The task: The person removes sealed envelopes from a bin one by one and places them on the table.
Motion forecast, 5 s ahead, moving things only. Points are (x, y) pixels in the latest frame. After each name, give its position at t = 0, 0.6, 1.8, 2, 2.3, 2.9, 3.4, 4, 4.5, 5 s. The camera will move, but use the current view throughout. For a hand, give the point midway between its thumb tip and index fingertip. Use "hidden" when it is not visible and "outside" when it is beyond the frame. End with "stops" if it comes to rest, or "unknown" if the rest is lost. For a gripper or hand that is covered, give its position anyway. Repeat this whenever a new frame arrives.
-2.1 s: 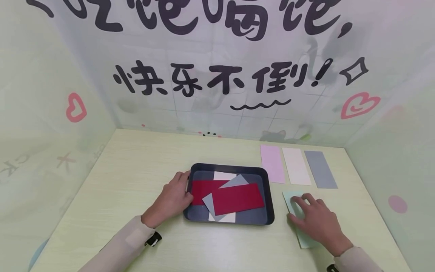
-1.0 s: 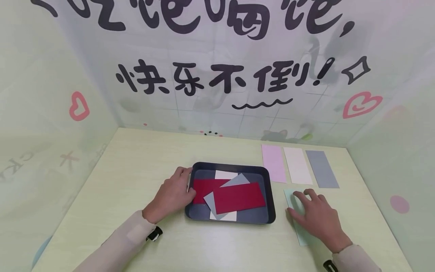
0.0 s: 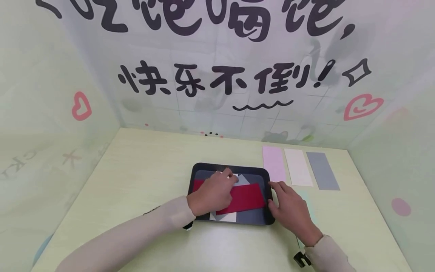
red envelope: (240, 198) (245, 198) (244, 197) (243, 194) (240, 188) (210, 174) (195, 163) (171, 156) (168, 162) (176, 165)
left hand: (227, 190) (234, 206) (235, 202) (235, 199) (232, 193) (206, 175) (188, 164) (165, 154) (162, 159) (171, 164)

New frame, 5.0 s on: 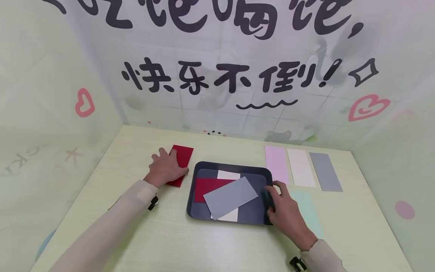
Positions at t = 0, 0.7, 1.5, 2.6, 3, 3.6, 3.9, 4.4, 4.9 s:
red envelope: (179, 163) (182, 164) (190, 165) stops
gray envelope: (230, 198) (230, 198) (230, 198) (240, 194) (241, 193) (240, 193) (239, 190) (235, 181) (219, 168)
left hand: (173, 162) (175, 163) (188, 157) (230, 196) (226, 202) (225, 201) (227, 197) (224, 187) (208, 177)

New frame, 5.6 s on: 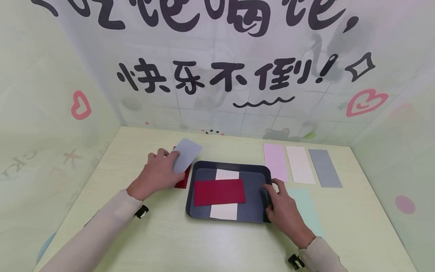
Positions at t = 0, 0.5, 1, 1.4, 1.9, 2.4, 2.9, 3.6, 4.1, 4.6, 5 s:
gray envelope: (181, 158) (161, 157) (155, 157) (152, 158) (149, 162) stops
left hand: (175, 162) (155, 160) (148, 161) (146, 163) (146, 163) (153, 160) (173, 162) (207, 185) (214, 195) stops

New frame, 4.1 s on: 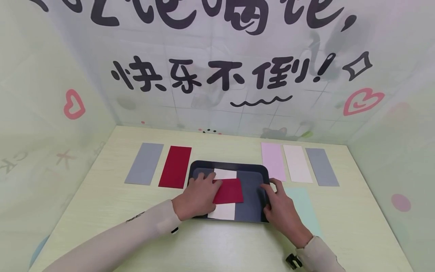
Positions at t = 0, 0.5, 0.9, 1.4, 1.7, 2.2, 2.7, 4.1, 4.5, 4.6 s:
red envelope: (221, 191) (222, 191) (223, 189) (223, 180) (220, 176) (199, 170) (171, 183) (125, 213) (122, 215) (122, 215)
left hand: (211, 195) (211, 196) (212, 194) (213, 186) (211, 182) (193, 174) (164, 180) (123, 209) (126, 207) (133, 203)

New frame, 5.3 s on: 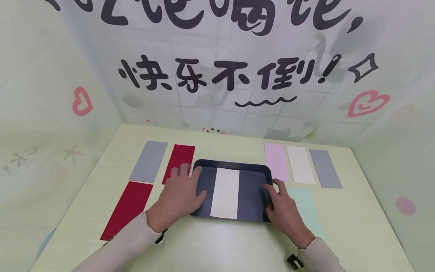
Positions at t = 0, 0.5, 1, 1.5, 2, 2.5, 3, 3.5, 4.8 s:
white envelope: (225, 193) (225, 193) (227, 186) (227, 185) (226, 186) (227, 185) (226, 184) (227, 181) (223, 176)
left hand: (195, 181) (222, 183) (232, 192) (233, 196) (230, 199) (231, 198) (232, 196) (232, 194) (229, 189)

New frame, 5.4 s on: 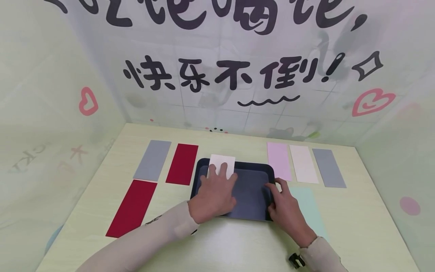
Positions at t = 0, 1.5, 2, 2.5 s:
white envelope: (220, 173) (192, 175) (180, 183) (171, 199)
left hand: (227, 186) (200, 188) (188, 197) (180, 211)

